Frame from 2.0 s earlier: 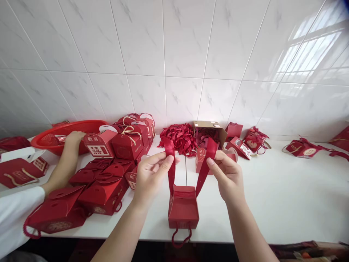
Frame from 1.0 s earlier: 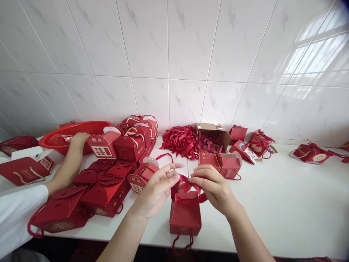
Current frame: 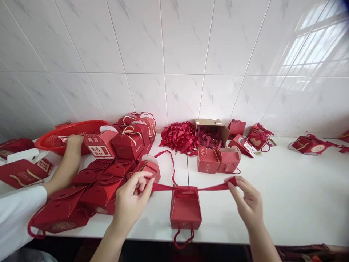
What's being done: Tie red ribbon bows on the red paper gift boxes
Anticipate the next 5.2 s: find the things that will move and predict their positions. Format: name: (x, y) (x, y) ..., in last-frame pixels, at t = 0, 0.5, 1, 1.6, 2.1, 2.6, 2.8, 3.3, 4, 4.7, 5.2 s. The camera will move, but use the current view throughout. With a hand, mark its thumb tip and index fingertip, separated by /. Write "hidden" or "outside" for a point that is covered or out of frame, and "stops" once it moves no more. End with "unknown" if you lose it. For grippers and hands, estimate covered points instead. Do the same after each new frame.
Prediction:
red paper gift box: (185, 208) (187, 208) (185, 210) (185, 208) (184, 208) (189, 208) (189, 204) (192, 212) (192, 210) (191, 215) (239, 206)
red satin ribbon: (185, 189) (186, 198) (185, 197) (185, 200) (184, 199) (191, 201) (194, 202) (196, 204) (190, 200) (190, 205) (237, 193)
left hand: (151, 184)/(150, 180) (162, 197)/(165, 191) (177, 198)/(176, 193) (178, 199)/(173, 192) (169, 202)/(169, 208) (187, 204)/(191, 197) (186, 208)/(197, 201) (186, 207)/(192, 217) (181, 202)/(182, 209) (179, 205)/(176, 211) (177, 207)/(180, 194)
right hand: (231, 185)/(229, 188) (210, 198)/(206, 189) (188, 217)/(186, 190) (190, 208)/(192, 187) (209, 209)/(215, 218) (190, 205)/(191, 210) (189, 207)/(190, 211) (201, 215)/(202, 211) (203, 200)/(205, 204) (202, 249)/(198, 208) (239, 216)/(246, 192)

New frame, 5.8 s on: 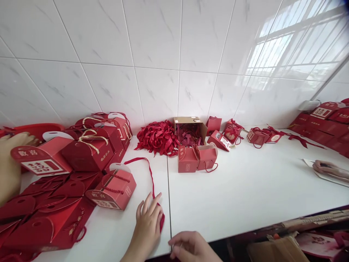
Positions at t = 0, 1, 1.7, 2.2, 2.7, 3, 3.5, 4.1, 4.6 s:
red paper gift box: (113, 188) (113, 188) (115, 191) (161, 227) (163, 225) (163, 226) (164, 226) (163, 227) (159, 229)
red satin ribbon: (153, 186) (155, 230) (163, 247) outside outside outside outside outside hidden
left hand: (158, 214)/(162, 217) (131, 215)/(131, 210) (116, 189)/(96, 180) (150, 206)/(154, 194) (154, 208)/(156, 199) (155, 208)/(156, 200) (154, 208)/(156, 200) (157, 217)/(159, 203) (158, 217)/(165, 224)

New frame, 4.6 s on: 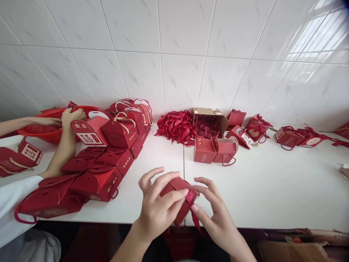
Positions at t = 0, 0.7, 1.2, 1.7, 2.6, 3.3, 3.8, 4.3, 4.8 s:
red paper gift box: (180, 198) (178, 199) (176, 205) (178, 206) (181, 204) (185, 200) (184, 200) (184, 200) (182, 203)
red satin ribbon: (191, 199) (191, 196) (174, 193) (175, 193) (176, 191) (186, 191) (185, 190) (183, 189) (181, 192)
left hand: (180, 188)/(186, 195) (174, 188)/(168, 176) (167, 186)/(167, 180) (169, 189)/(166, 180) (154, 183)/(154, 182) (161, 189)/(161, 190) (165, 199)/(168, 200) (149, 189)/(150, 184) (147, 174)/(145, 173)
right hand: (193, 204)/(191, 190) (195, 192)/(193, 203) (177, 190)/(183, 204) (178, 189)/(184, 203) (198, 199)/(200, 205) (205, 185)/(212, 193) (205, 196)/(206, 215) (211, 190)/(209, 195) (217, 177)/(214, 176)

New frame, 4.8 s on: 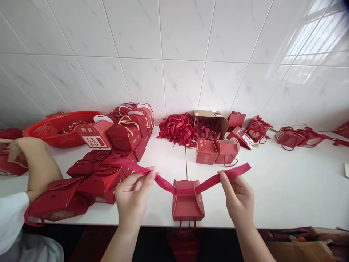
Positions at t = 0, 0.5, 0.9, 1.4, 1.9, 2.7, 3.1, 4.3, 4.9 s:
red satin ribbon: (187, 191) (189, 191) (191, 191) (192, 190) (192, 184) (190, 184) (189, 193) stops
left hand: (154, 174)/(151, 173) (178, 158)/(181, 155) (178, 153)/(181, 152) (186, 163)/(187, 163) (190, 176)/(195, 175) (152, 177)/(150, 175) (153, 188)/(151, 187) (182, 198)/(198, 188) (182, 198)/(199, 187)
right hand: (220, 176)/(217, 175) (218, 160)/(213, 166) (220, 157)/(215, 164) (213, 155)/(208, 153) (201, 179)/(193, 178) (243, 185)/(240, 185) (231, 191)/(230, 185) (196, 198)/(189, 200) (192, 200)/(188, 202)

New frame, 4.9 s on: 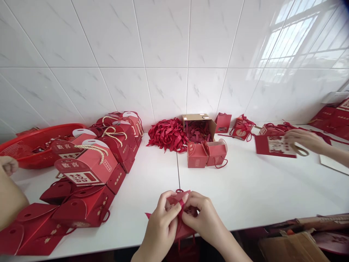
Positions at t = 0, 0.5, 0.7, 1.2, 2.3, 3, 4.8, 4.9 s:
red paper gift box: (183, 216) (182, 218) (181, 215) (178, 216) (262, 136) stops
red satin ribbon: (182, 205) (181, 208) (179, 205) (179, 209) (264, 130) stops
red paper gift box: (216, 154) (216, 154) (216, 154) (216, 154) (216, 154) (223, 164) (205, 183) (205, 183)
red satin ribbon: hidden hidden hidden hidden hidden hidden (246, 222) (259, 217)
left hand: (173, 210)/(189, 196) (173, 207)/(183, 213) (162, 206)/(169, 205) (166, 208)/(164, 213) (162, 207)/(156, 193) (181, 174)/(182, 162) (144, 217)/(150, 211) (177, 198)/(173, 185)
right hand: (183, 212)/(179, 215) (189, 213)/(188, 214) (195, 211)/(199, 214) (199, 211)/(202, 214) (222, 181)/(237, 170) (223, 173)/(223, 163) (286, 189)/(287, 187) (288, 193)/(285, 191)

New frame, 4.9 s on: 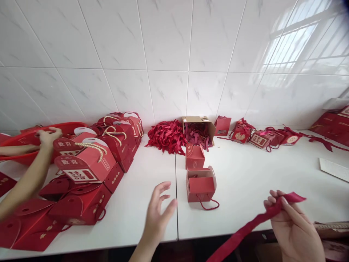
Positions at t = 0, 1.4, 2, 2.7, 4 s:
red paper gift box: (201, 185) (180, 200) stops
red satin ribbon: (254, 222) (198, 222) (199, 223) (199, 224) (199, 213)
left hand: (172, 199)/(169, 186) (176, 185)/(167, 175) (177, 186)/(170, 177) (178, 185)/(173, 179) (178, 186)/(173, 179)
right hand: (283, 198)/(281, 196) (204, 229)/(202, 241) (206, 231)/(205, 243) (204, 230)/(201, 243) (198, 215)/(196, 207)

